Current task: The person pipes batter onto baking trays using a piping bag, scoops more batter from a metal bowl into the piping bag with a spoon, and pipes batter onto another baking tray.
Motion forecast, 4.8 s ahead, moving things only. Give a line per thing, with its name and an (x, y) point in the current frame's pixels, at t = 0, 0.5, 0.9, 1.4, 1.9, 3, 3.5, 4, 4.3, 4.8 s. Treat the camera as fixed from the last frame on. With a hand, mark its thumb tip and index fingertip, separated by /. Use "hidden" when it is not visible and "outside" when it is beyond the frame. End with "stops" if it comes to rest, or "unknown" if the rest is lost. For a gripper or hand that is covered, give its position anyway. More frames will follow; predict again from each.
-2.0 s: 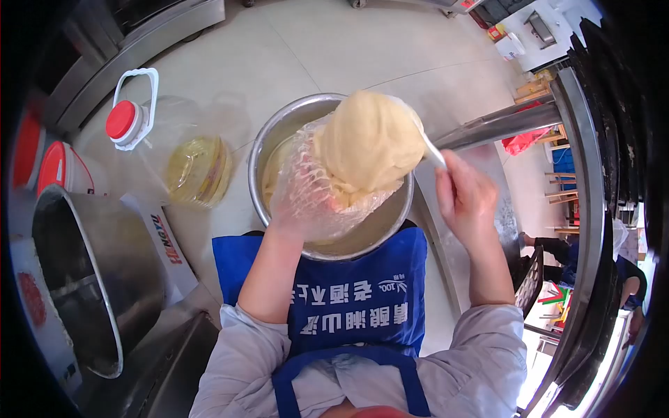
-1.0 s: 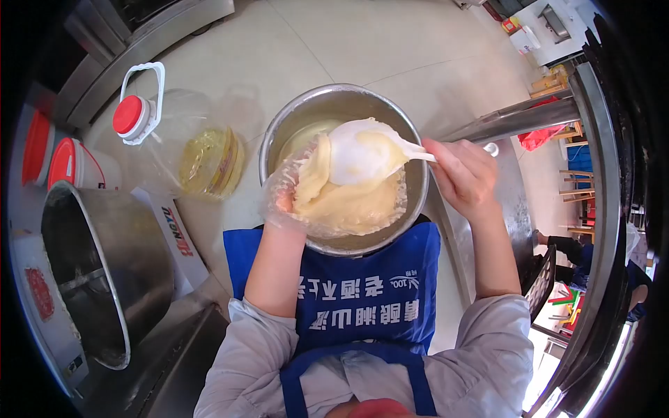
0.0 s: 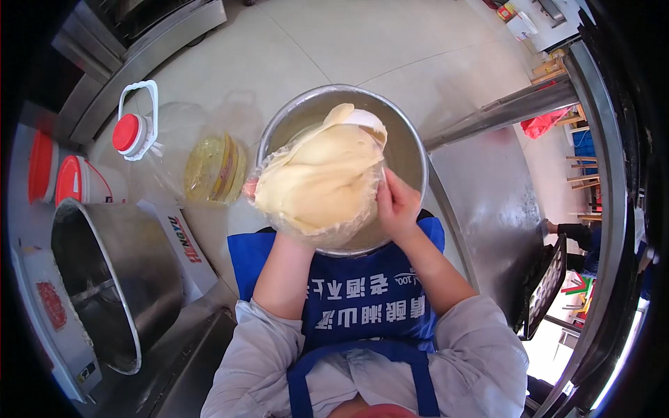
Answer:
clear plastic piping bag of batter: (317, 186) (397, 145) (519, 89) hidden hidden hidden hidden hidden hidden hidden
white plastic spoon: (365, 123) (421, 128) (494, 141) hidden hidden hidden hidden hidden hidden hidden
right hand: (379, 180)/(376, 164) (356, 182)/(351, 178) (492, 146)/(448, 133) unknown

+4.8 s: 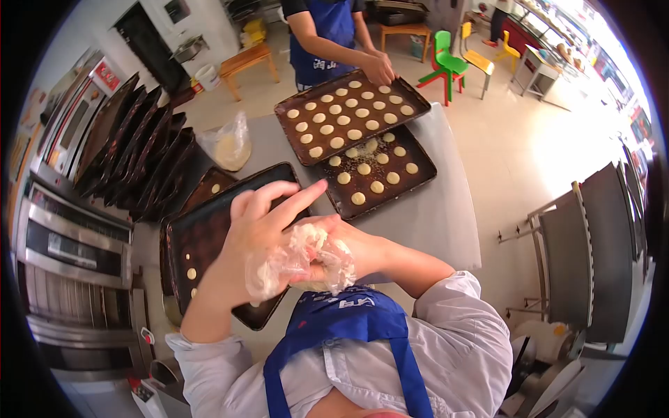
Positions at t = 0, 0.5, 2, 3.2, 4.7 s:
clear plastic piping bag of batter: (303, 261) (296, 227) (299, 213) (298, 210) (284, 166)
left hand: (310, 248)/(323, 208) (286, 216)/(301, 200) (287, 209)/(295, 206) (290, 212)/(300, 208) (274, 170)/(286, 166)
right hand: (302, 288)/(288, 259) (279, 221)/(272, 221) (308, 181)/(297, 204) (297, 175)/(300, 197) (280, 133)/(287, 149)

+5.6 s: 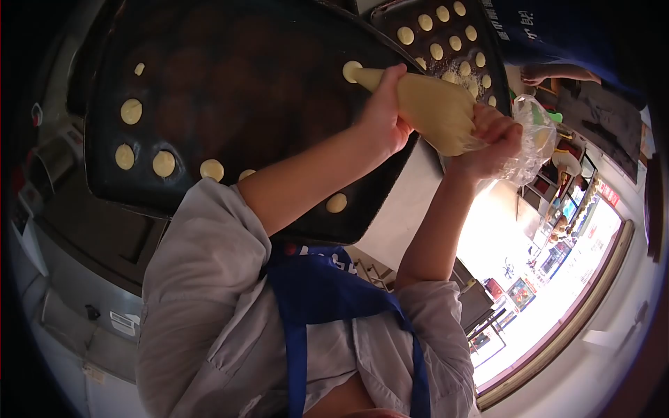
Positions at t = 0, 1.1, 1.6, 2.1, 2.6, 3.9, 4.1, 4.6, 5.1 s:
clear plastic piping bag of batter: (437, 111) (398, 57) (345, 36) outside outside outside (146, 26) (145, 31) (356, 214)
left hand: (399, 64)/(422, 77) (342, 9)/(367, 18) (292, 3)/(321, 8) outside outside (105, 8)/outside (118, 34)/(145, 12) (117, 36)/(143, 10) (288, 119)/(331, 126)
right hand: (518, 125)/(492, 140) (512, 82)/(473, 92) (449, 2)/(431, 33) outside outside unknown

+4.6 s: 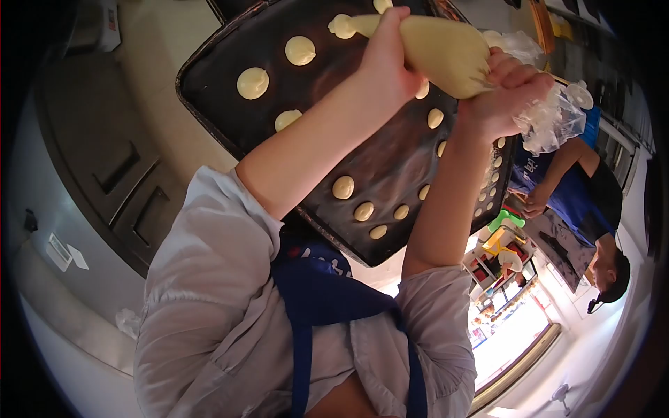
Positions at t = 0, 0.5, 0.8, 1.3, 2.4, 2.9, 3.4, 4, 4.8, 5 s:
clear plastic piping bag of batter: (446, 53) (476, 241) (440, 245) (443, 243) (432, 199) (433, 190) (416, 156) (483, 235) (458, 218) (467, 216)
left hand: (403, 5)/(430, 18) (463, 179)/(477, 195) (438, 207)/(447, 221) (439, 203)/(450, 219) (412, 149)/(433, 164) (409, 136)/(431, 151) (385, 103)/(417, 114) (477, 181)/(482, 190) (456, 180)/(457, 190) (459, 172)/(463, 184)
right hand: (542, 73)/(516, 80) (513, 291)/(493, 267) (483, 276)/(458, 273) (486, 276)/(460, 272) (501, 243)/(466, 236) (506, 243)/(470, 229) (496, 208)/(481, 171) (512, 284)/(508, 251) (499, 246)/(478, 244) (504, 250)/(483, 249)

